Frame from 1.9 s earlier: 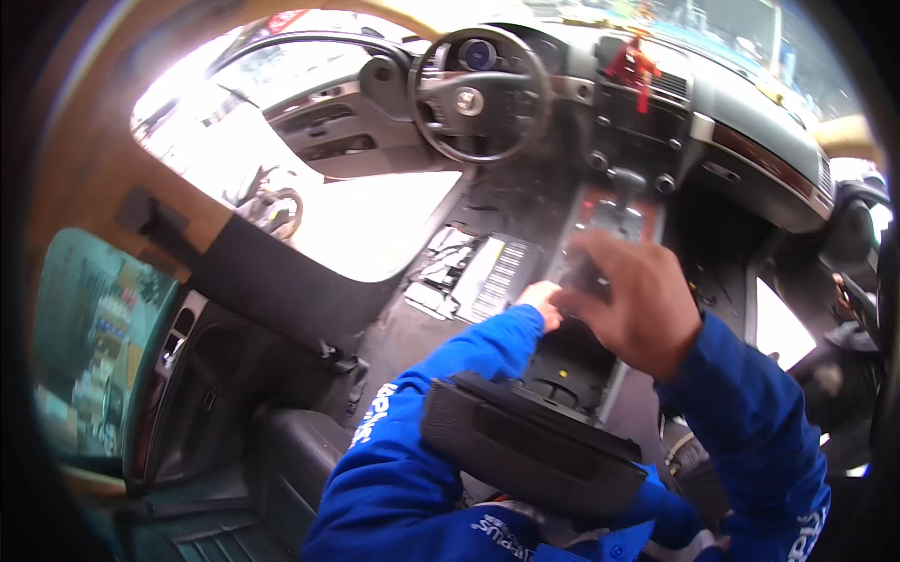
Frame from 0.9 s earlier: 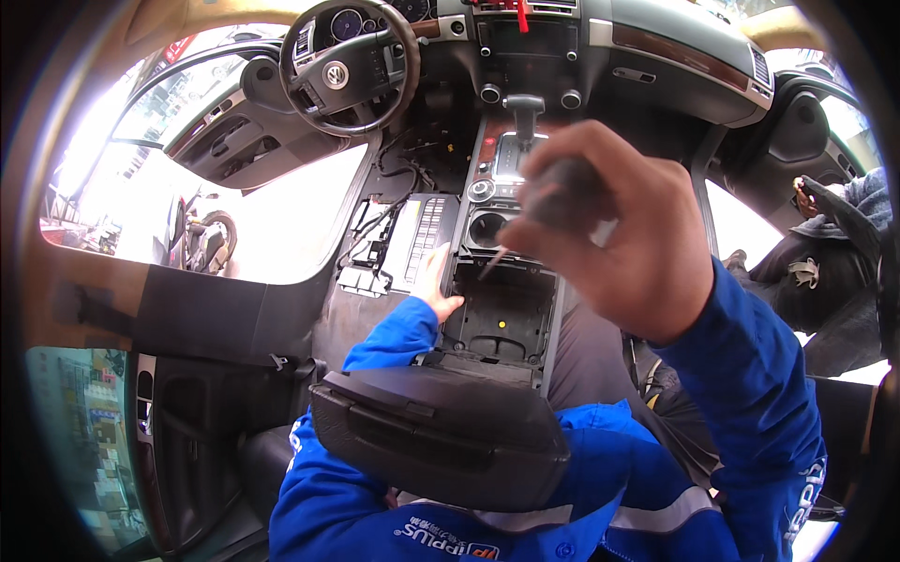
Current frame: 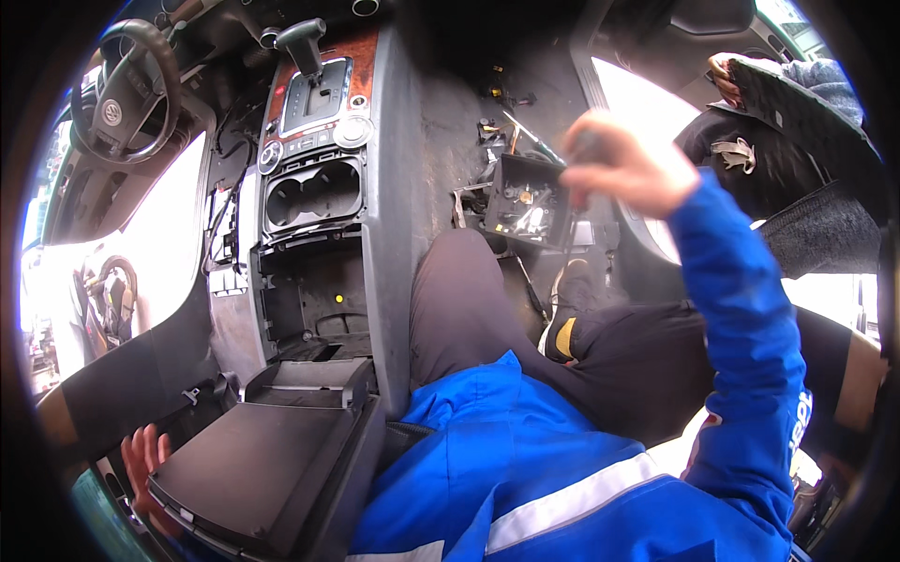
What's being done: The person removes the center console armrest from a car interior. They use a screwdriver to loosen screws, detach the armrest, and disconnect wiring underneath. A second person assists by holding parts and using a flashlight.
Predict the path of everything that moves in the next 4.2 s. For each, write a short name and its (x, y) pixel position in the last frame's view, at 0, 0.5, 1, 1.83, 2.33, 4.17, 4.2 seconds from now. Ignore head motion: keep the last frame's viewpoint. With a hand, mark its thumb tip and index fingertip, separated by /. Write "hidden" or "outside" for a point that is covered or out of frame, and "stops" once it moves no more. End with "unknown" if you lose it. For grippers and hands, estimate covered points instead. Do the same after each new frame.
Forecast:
red and black screwdriver: (584, 176) (465, 211) (472, 221) (472, 221) hidden hidden hidden
ratchet wrench: (532, 292) (532, 292) (532, 292) (521, 278) (520, 215) hidden hidden
black armrest lid: (260, 475) (261, 469) (270, 443) (264, 467) (265, 473) (235, 500) (235, 500)
left hand: (138, 495)/(126, 441) (155, 510)/(156, 480) (166, 501)/(161, 474) (193, 546)/(159, 504) (171, 509)/(170, 490) (573, 556)/(587, 542) (572, 557)/(584, 548)
right hand: (573, 176)/(575, 159) (453, 235)/(469, 221) (551, 315)/(550, 310) (528, 305)/(539, 299) (522, 202)/(524, 201) outside outside

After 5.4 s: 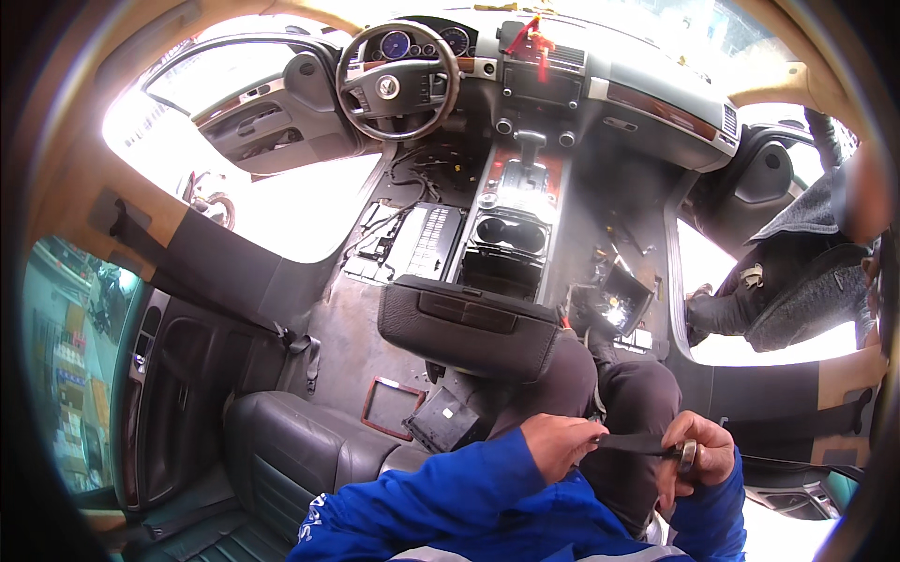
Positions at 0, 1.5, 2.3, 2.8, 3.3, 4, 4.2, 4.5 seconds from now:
ratchet wrench: (683, 458) (484, 277) (457, 294) hidden hidden hidden hidden hidden
left hand: (593, 446)/(601, 435) (462, 145)/(461, 128) (468, 126)/(457, 107) (456, 118)/(447, 97) (464, 118)/(453, 100) (460, 124)/(451, 110) stops
right hand: (706, 447)/(665, 441) (481, 288)/(479, 275) (456, 301)/(461, 293) (449, 309)/(449, 310) (445, 308)/(444, 305) (443, 300)/(444, 302) (424, 309)/(415, 306) (443, 307)/(445, 308)

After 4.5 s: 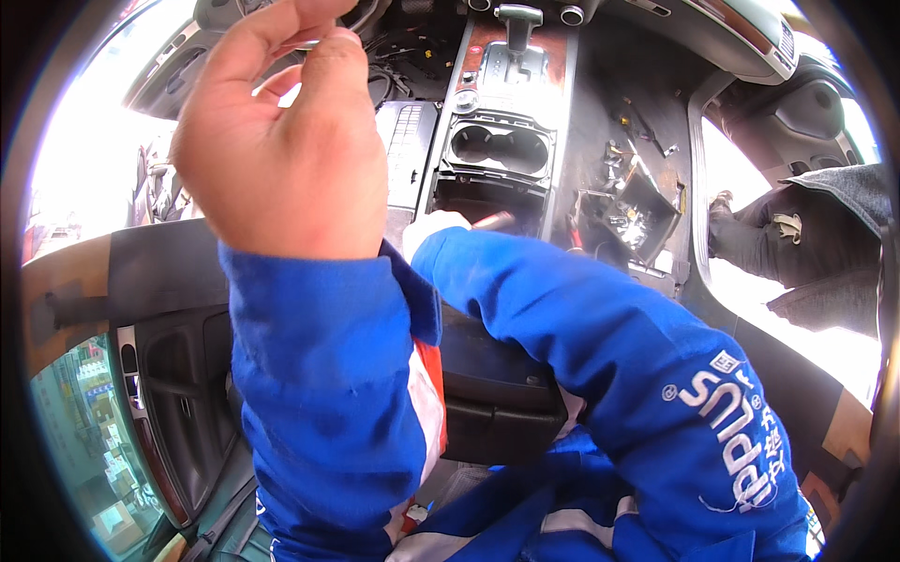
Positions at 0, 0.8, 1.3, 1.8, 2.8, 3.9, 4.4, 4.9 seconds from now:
ratchet wrench: hidden (427, 247) (436, 246) (442, 239) (450, 258) (410, 231) (447, 284) (427, 241)
left hand: (342, 29)/outside (420, 270)/(412, 264) (431, 276)/(422, 236) (427, 271)/(431, 264) (431, 271)/(440, 248) (424, 269)/(423, 249) (419, 278)/(425, 260) (420, 276)/(424, 261)
right hand: (417, 258)/(421, 254) (423, 257)/(425, 232) (443, 251)/(457, 231) (448, 241)/(450, 225) (458, 274)/(470, 266) (420, 228)/(417, 216) (444, 297)/(465, 299) (439, 248)/(444, 224)

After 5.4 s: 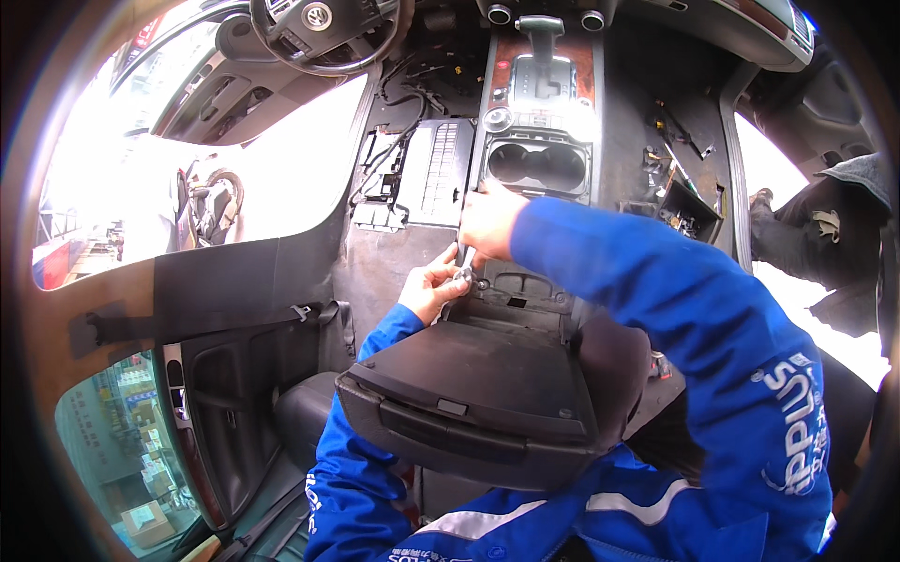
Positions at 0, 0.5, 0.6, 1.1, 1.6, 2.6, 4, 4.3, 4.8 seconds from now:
ratchet wrench: (468, 256) (497, 296) (495, 286) (480, 269) (449, 257) (481, 260) (500, 287) (461, 254) hidden
left hand: (464, 288)/(470, 276) (466, 293)/(472, 274) (468, 291)/(474, 275) (468, 294)/(471, 278) (464, 291)/(466, 272) (473, 292)/(475, 276) (477, 292)/(479, 274) (483, 287)/(483, 266) (504, 259)/(507, 250)
right hand: (481, 263)/(481, 241) (494, 307)/(520, 300) (493, 300)/(517, 285) (492, 277)/(498, 252) (451, 252)/(443, 237) (487, 256)/(487, 244) (501, 301)/(532, 293) (476, 259)/(459, 226) (551, 277)/(559, 268)

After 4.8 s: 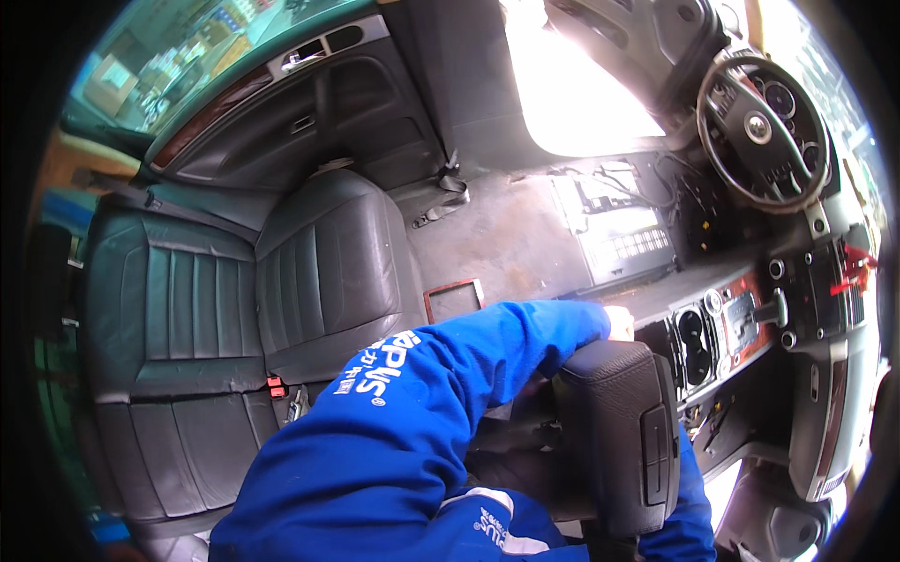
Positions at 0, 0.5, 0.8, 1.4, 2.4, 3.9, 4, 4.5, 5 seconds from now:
ratchet wrench: hidden hidden hidden (626, 365) (622, 371) (626, 341) (628, 356) (626, 354) (612, 368)
left hand: (621, 355)/(624, 352) (621, 350)/(623, 350) (621, 353)/(624, 349) (609, 362)/(617, 351) (603, 359)/(612, 348) (616, 357)/(611, 352) (614, 360)/(611, 354) (610, 356)/(607, 350) (605, 359)/(606, 348)
right hand: (620, 397)/(625, 398) (646, 364)/(660, 362) (633, 378)/(642, 381) (621, 372)/(640, 383) (614, 376)/(628, 383) (630, 353)/(644, 341) (625, 362)/(641, 361) (619, 362)/(630, 359) (604, 371)/(613, 386)

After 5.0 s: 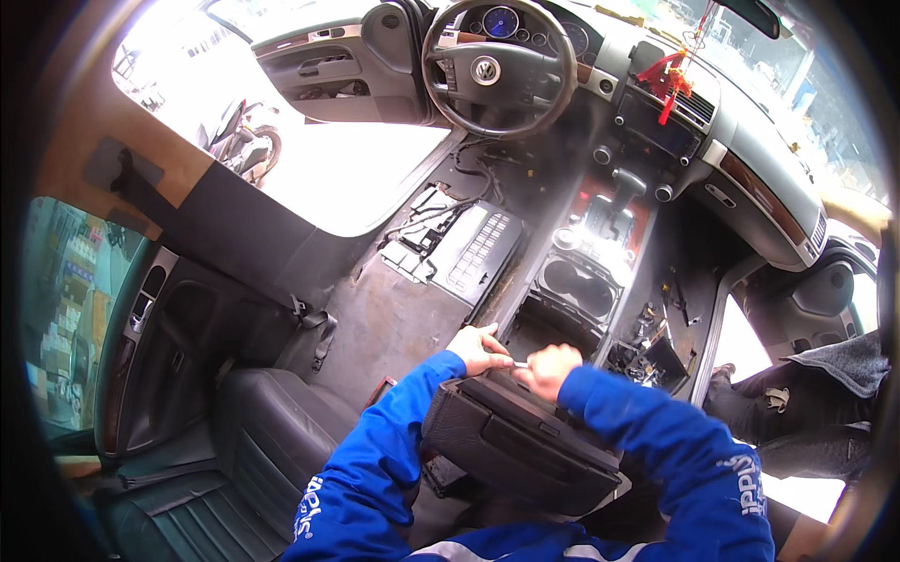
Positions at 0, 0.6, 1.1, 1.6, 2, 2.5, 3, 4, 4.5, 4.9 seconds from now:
ratchet wrench: (522, 365) (517, 351) (529, 362) (533, 339) (528, 334) (512, 331) (493, 327) (511, 352) (486, 327) (512, 373)
left hand: (509, 365)/(506, 355) (505, 364)/(504, 351) (513, 357)/(514, 348) (514, 355)/(513, 345) (513, 345)/(511, 339) (511, 354)/(510, 345) (495, 357)/(496, 348) (487, 367)/(491, 352) (482, 358)/(483, 349) (489, 366)/(493, 346)
right hand: (515, 375)/(538, 376) (521, 359)/(533, 345) (518, 368)/(536, 379) (531, 349)/(552, 336) (534, 341)/(546, 331) (529, 364)/(543, 358) (502, 336)/(502, 311) (516, 366)/(534, 354) (488, 330)/(487, 309) (513, 383)/(527, 387)

